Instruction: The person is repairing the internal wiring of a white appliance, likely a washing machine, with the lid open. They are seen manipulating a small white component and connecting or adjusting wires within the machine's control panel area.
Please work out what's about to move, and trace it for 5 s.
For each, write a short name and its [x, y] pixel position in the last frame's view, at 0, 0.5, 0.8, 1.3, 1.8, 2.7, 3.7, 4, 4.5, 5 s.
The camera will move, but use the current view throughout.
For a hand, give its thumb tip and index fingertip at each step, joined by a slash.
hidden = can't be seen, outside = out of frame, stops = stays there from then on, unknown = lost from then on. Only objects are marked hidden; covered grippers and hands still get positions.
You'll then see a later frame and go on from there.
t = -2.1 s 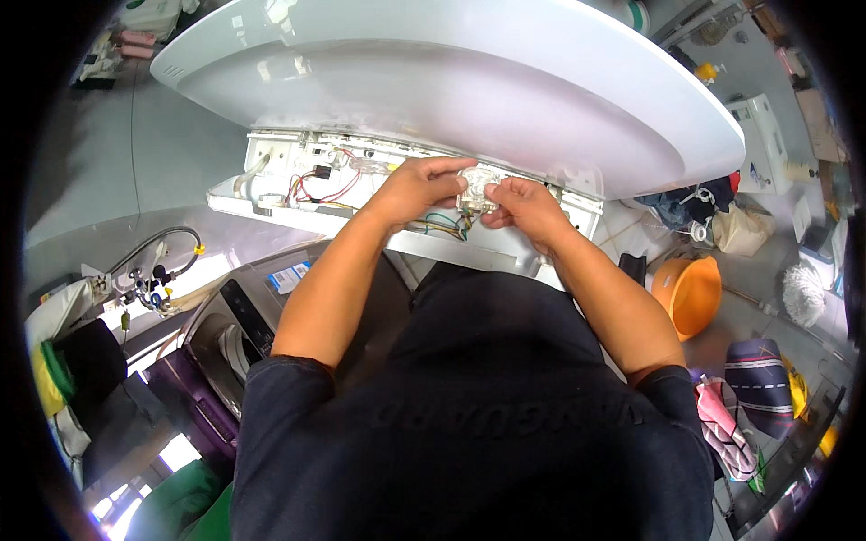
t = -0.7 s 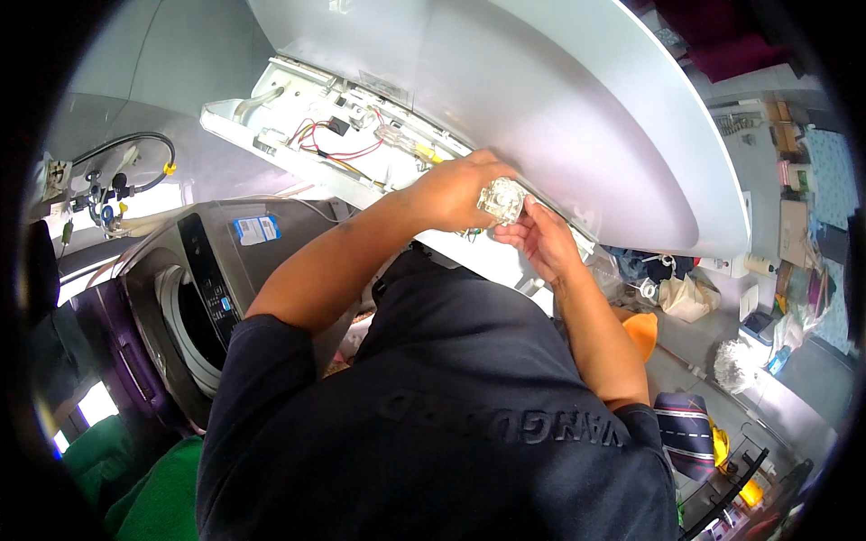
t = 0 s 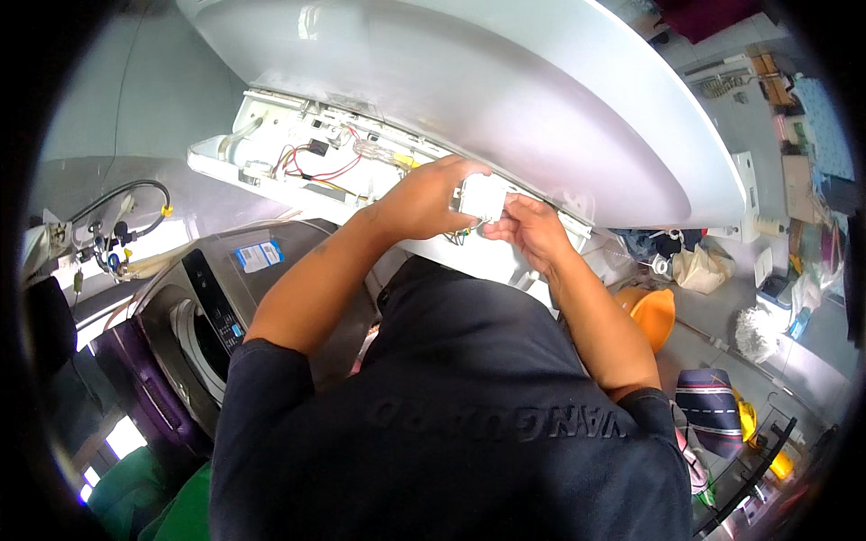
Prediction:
small white timer mechanism: [482, 197] [472, 198] [464, 196] [461, 194] [463, 192] [470, 191] [476, 194] [476, 194] [477, 198] [482, 206]
left hand: [469, 217]/[486, 170] [462, 222]/[475, 173] [455, 217]/[468, 170] [447, 214]/[459, 168] [456, 188]/[465, 170] [474, 187]/[477, 170] [473, 196]/[480, 175] [470, 188]/[478, 174] [466, 208]/[477, 183] [471, 208]/[481, 186]
right hand: [507, 196]/[494, 202] [496, 194]/[483, 200] [488, 193]/[474, 198] [481, 189]/[466, 195] [483, 189]/[469, 194] [484, 186]/[474, 196] [479, 202]/[477, 198] [479, 204]/[481, 195] [477, 215]/[479, 205] [481, 217]/[482, 205]

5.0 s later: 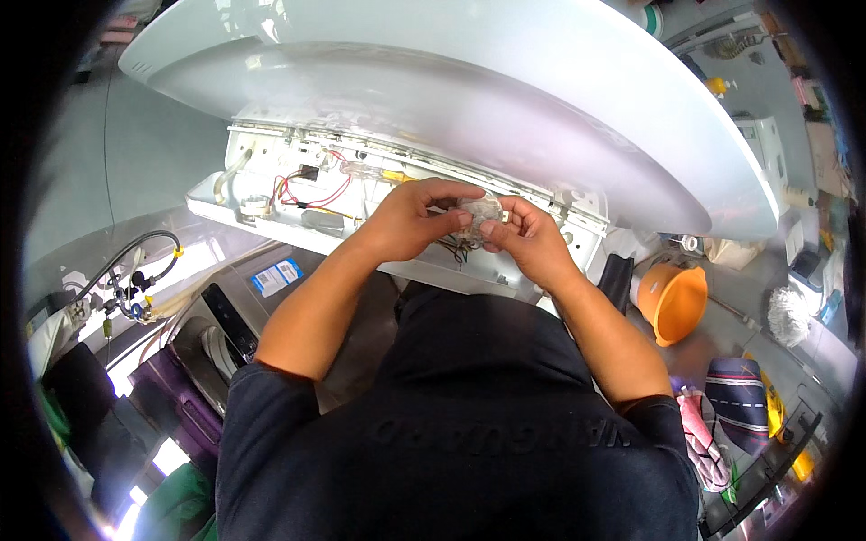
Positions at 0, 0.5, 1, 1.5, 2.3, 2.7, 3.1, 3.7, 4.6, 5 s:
small white timer mechanism: [482, 215] [477, 213] [484, 209] [491, 207] [496, 205] [494, 201] [485, 206] [482, 209] [466, 221] [468, 222]
clear plastic timer cover: hidden hidden [478, 223] [483, 212] hidden hidden hidden hidden [459, 228] [460, 228]
left hand: [468, 220]/[478, 194] [466, 213]/[480, 193] [479, 201]/[488, 189] [463, 234]/[479, 181] [477, 224]/[474, 172] [473, 223]/[472, 172] [462, 222]/[476, 195] [474, 222]/[475, 193] [461, 249]/[478, 207] [465, 252]/[482, 212]
right hand: [482, 226]/[484, 211] [482, 217]/[482, 211] [483, 206]/[482, 205] [496, 202]/[488, 199] [499, 197]/[492, 200] [493, 200]/[489, 201] [486, 206]/[483, 207] [481, 214]/[482, 211] [502, 189]/[492, 204] [493, 189]/[490, 211]

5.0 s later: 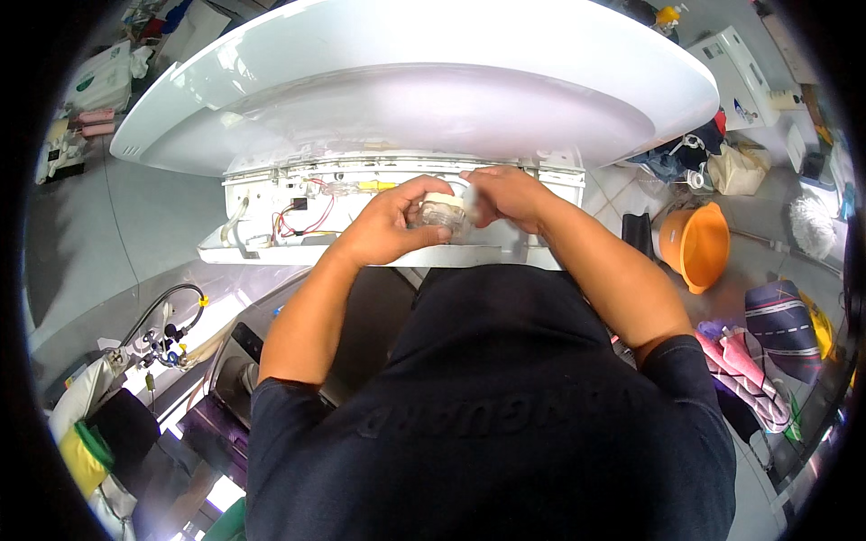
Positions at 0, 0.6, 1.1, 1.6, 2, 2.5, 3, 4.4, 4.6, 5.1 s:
small white timer mechanism: [444, 208] [419, 204] [425, 207] [429, 206] [433, 198] [435, 199] [433, 202] [440, 200] stops
clear plastic timer cover: [438, 216] [407, 205] [414, 210] [419, 210] [421, 201] [423, 200] [421, 203] [431, 202] stops
left hand: [445, 236]/[453, 195] [415, 216]/[423, 182] [415, 226]/[427, 188] [420, 224]/[430, 188] [434, 216]/[436, 184] [433, 218]/[438, 184] [431, 221]/[437, 185] [438, 195]/[446, 177] [435, 196]/[446, 174] [445, 214]/[431, 178]
right hand: [460, 172]/[465, 194] [447, 196]/[457, 192] [436, 235]/[451, 216] [435, 235]/[456, 215] [442, 214]/[452, 193] [443, 214]/[455, 196] [439, 221]/[453, 200] [460, 205]/[456, 165] [461, 203]/[460, 171] [456, 198]/[458, 188]

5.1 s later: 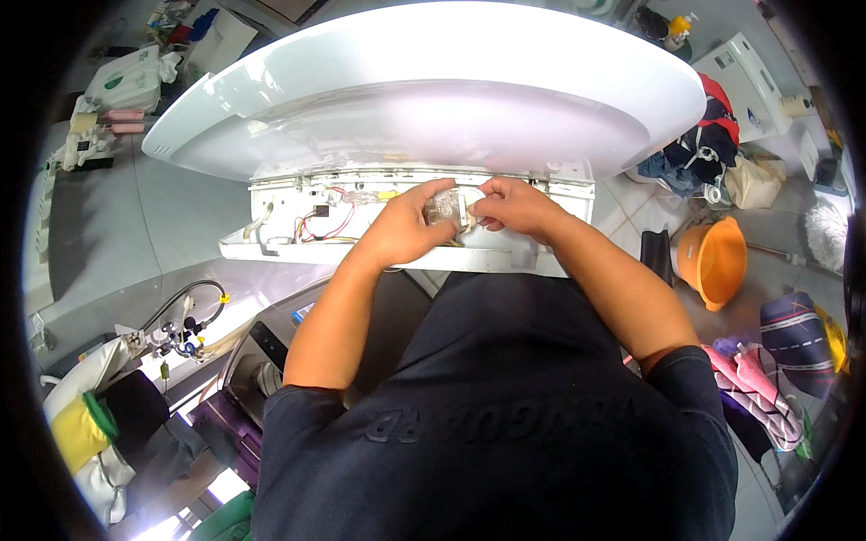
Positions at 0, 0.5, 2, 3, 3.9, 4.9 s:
clear plastic timer cover: [442, 210] [436, 209] [435, 209] [420, 208] [438, 208] [415, 208]
left hand: [457, 224]/[445, 189] [462, 234]/[451, 188] [449, 226]/[442, 193] [420, 211]/[432, 186] [457, 217]/[444, 189] [419, 201]/[425, 185]
right hand: [469, 209]/[472, 200] [464, 224]/[459, 189] [463, 232]/[455, 206] [474, 232]/[458, 204] [471, 234]/[460, 198] [483, 231]/[462, 201]

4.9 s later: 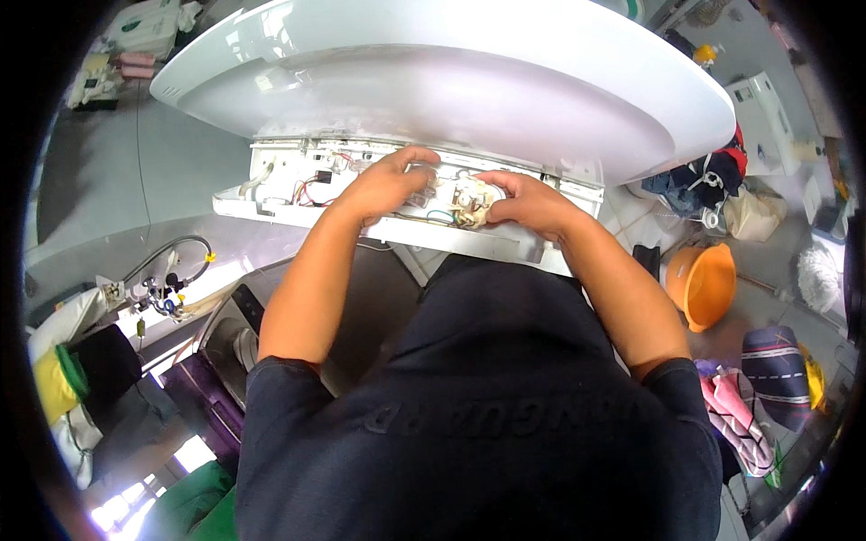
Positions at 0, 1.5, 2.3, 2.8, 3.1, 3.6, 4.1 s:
clear plastic timer cover: [422, 185] [405, 172] hidden hidden hidden hidden hidden
left hand: [428, 179]/[435, 164] [416, 184]/[413, 159] [481, 206]/[480, 175] [483, 208]/[482, 178] [484, 205]/[481, 177] [481, 203]/[480, 182] [480, 202]/[476, 186]

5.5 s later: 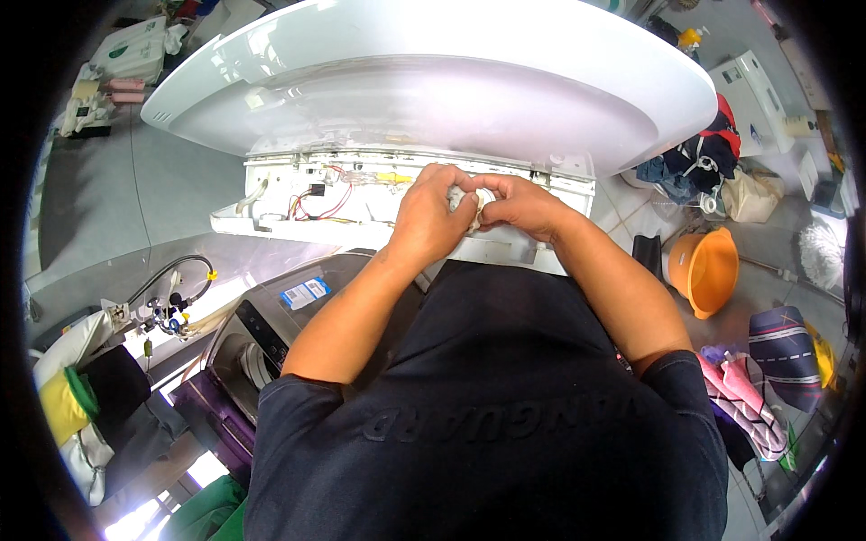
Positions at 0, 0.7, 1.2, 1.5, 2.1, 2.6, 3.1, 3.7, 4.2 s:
left hand: [472, 198]/[464, 187] [446, 205]/[454, 178] [470, 218]/[472, 172] stops
right hand: [482, 218]/[459, 192] [480, 213]/[462, 186] [486, 200]/[467, 182] [487, 193]/[471, 178] [486, 187]/[479, 185] [485, 189]/[479, 192] stops

